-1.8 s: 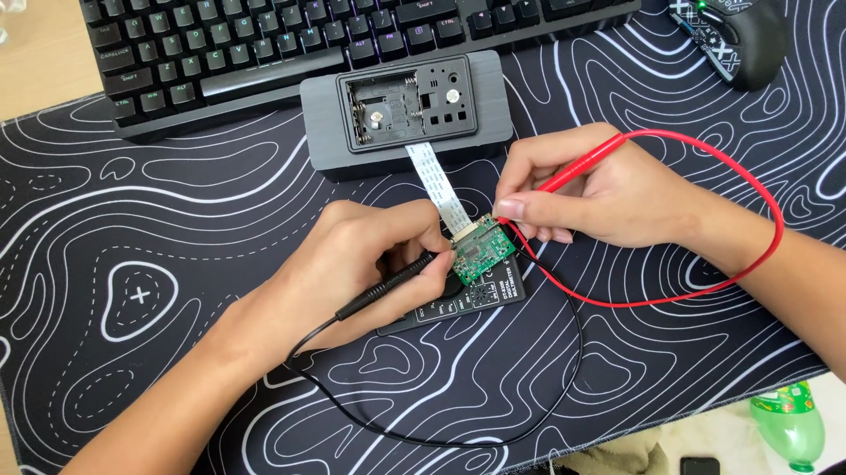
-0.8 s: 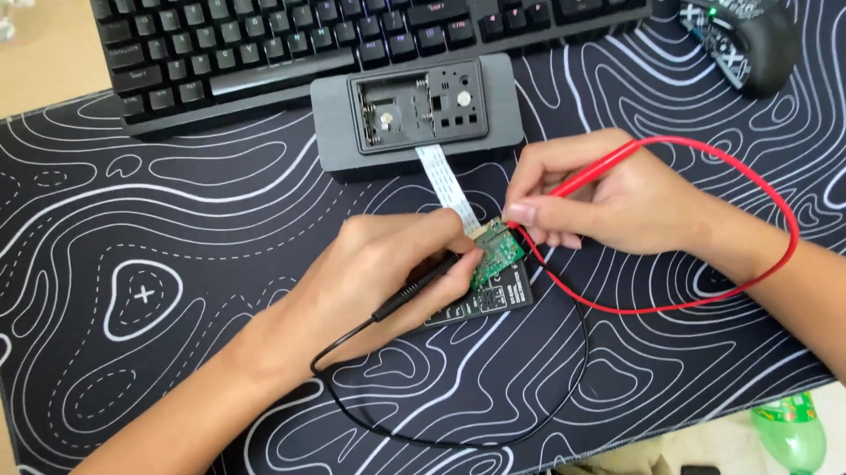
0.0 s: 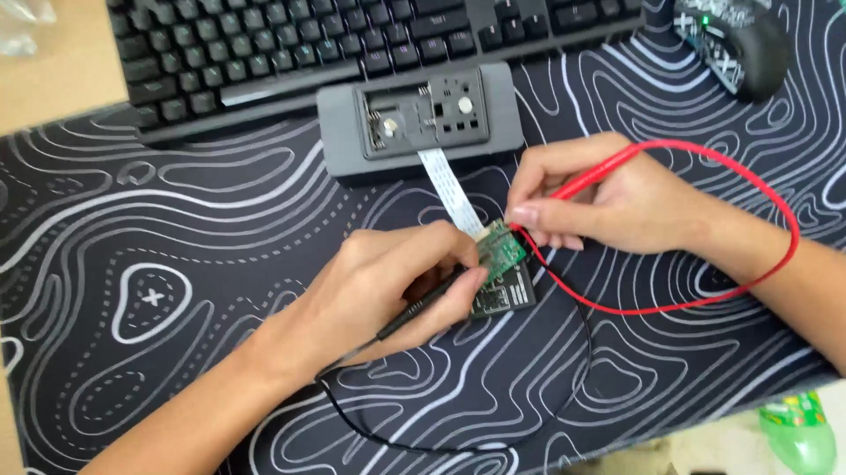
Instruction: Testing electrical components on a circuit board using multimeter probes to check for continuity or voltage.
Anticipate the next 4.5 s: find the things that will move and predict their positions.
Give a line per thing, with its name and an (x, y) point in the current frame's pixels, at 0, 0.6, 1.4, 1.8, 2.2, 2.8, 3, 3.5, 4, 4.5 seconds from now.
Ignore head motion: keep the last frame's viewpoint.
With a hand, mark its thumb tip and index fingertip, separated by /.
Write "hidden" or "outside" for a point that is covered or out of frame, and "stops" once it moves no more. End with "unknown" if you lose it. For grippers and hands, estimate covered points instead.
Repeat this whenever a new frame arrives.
black multimeter probe: (420, 305) (433, 316) (421, 299) (426, 290) (412, 296) (424, 268) (418, 279) (427, 294) (404, 296) (414, 288)
left hand: (481, 273)/(467, 278) (485, 292)/(486, 275) (467, 265)/(464, 266) (472, 263)/(443, 279) (463, 275)/(449, 289) (475, 251)/(484, 238) (471, 260)/(479, 242) (472, 268)/(481, 264) (456, 288)/(466, 282) (461, 275)/(464, 275)

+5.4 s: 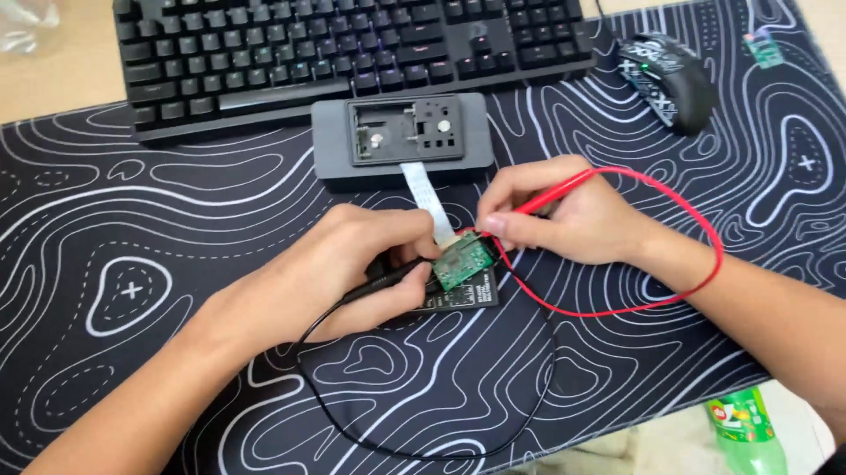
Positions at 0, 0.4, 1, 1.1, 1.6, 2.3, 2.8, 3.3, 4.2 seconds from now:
red multimeter probe: (542, 199) (540, 204) (540, 213) (539, 217) (548, 213) (539, 213) (542, 209) (543, 208) (543, 202)
left hand: (430, 267)/(406, 286) (425, 265)/(410, 283) (423, 264)/(405, 276) (419, 263)/(403, 276) (415, 268)/(394, 278) (417, 271)/(400, 282) (426, 268)/(408, 281) (427, 269)/(415, 278) (435, 268)/(425, 274)
right hand: (483, 225)/(483, 232) (480, 235)/(478, 235) (488, 244)/(479, 240) (486, 247)/(480, 242) (499, 248)/(491, 237) (494, 249)/(484, 242) (496, 244)/(486, 238) stops

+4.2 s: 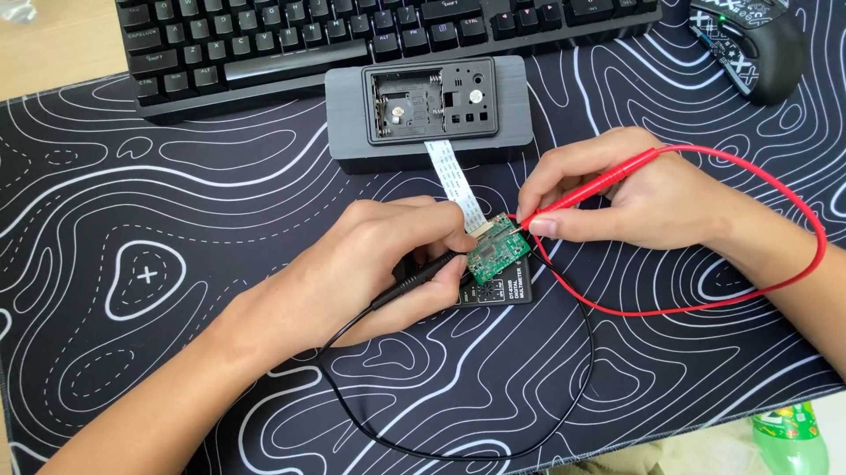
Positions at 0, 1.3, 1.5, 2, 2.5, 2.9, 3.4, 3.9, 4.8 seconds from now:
left hand: (465, 264)/(453, 271) (469, 264)/(455, 274) (473, 265)/(455, 273) (466, 266)/(449, 276) (466, 263)/(437, 278) (476, 265)/(447, 280) stops

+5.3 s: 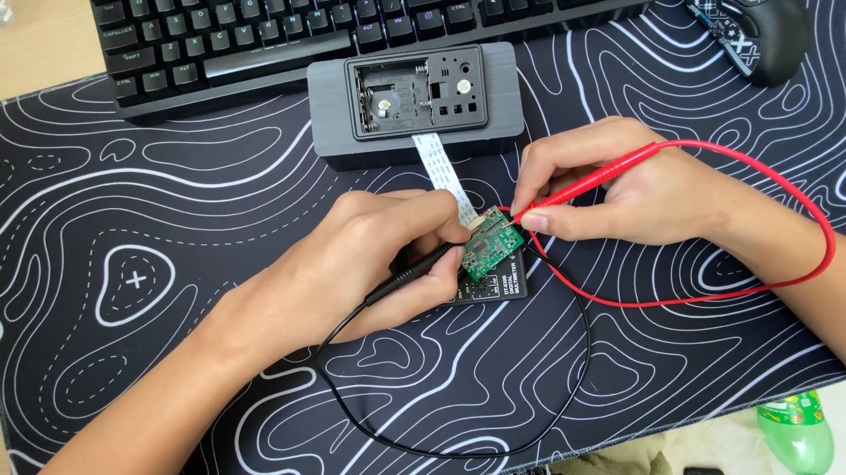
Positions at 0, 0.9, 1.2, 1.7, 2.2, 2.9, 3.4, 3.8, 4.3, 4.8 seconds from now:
black multimeter probe: (408, 273) (414, 272) (406, 270) (410, 271) (418, 271) (397, 281) (412, 290) (411, 271) (404, 274) (406, 277)
left hand: (460, 252)/(428, 272) (467, 253)/(455, 261) (457, 256)/(449, 263) (462, 255)/(456, 259) (468, 251)/(460, 255) (450, 263)/(440, 261) (454, 257)/(441, 265) (461, 255)/(450, 253) (456, 256)/(449, 257) (451, 253)/(463, 234)

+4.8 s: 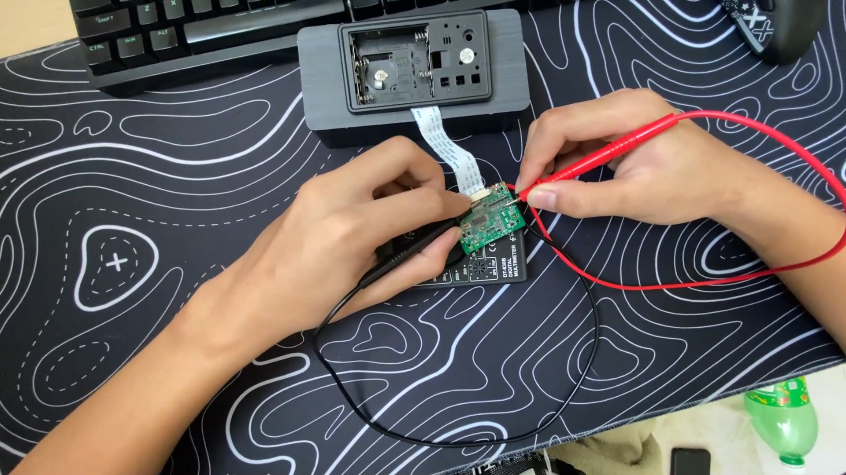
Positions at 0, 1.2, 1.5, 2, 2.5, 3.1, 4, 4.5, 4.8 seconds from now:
red multimeter probe: (599, 156) (598, 154) (596, 154) (595, 154) (597, 152) (597, 154) (610, 171) stops
black multimeter probe: (404, 256) (414, 247) (410, 245) (407, 247) (401, 258) (408, 259) (396, 254) (388, 251) (388, 248)
green circuit board with ribbon cable: (490, 219) (492, 219) (494, 219) (500, 217) (498, 218) (494, 219) (498, 193) (496, 198) (496, 200)
left hand: (452, 232)/(466, 211) (466, 235)/(487, 203) (464, 235)/(482, 210) (461, 241)/(486, 215) (452, 249)/(474, 229) (453, 240)/(482, 217) (455, 217)/(468, 208) (455, 222)/(476, 200) (448, 225)/(469, 209)

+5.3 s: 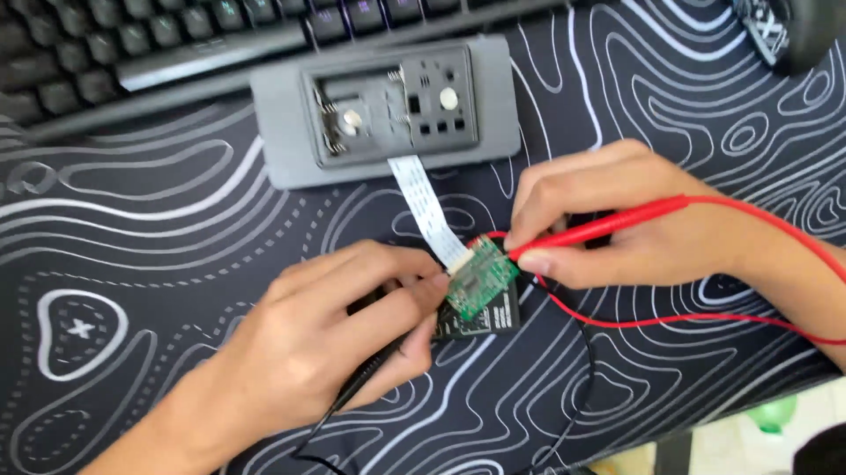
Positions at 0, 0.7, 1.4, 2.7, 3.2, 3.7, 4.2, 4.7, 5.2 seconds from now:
black multimeter probe: (369, 369) (387, 381) (387, 378) (376, 410) (430, 368) (408, 374) (385, 380) (384, 379) (378, 357)
left hand: (435, 307)/(424, 307) (429, 291)/(419, 322) (459, 282)/(436, 296) (439, 312)/(444, 299) (463, 296)/(440, 309) (436, 302)/(440, 309) (438, 327)/(434, 323) (443, 323)/(439, 302) (434, 325)/(433, 295)

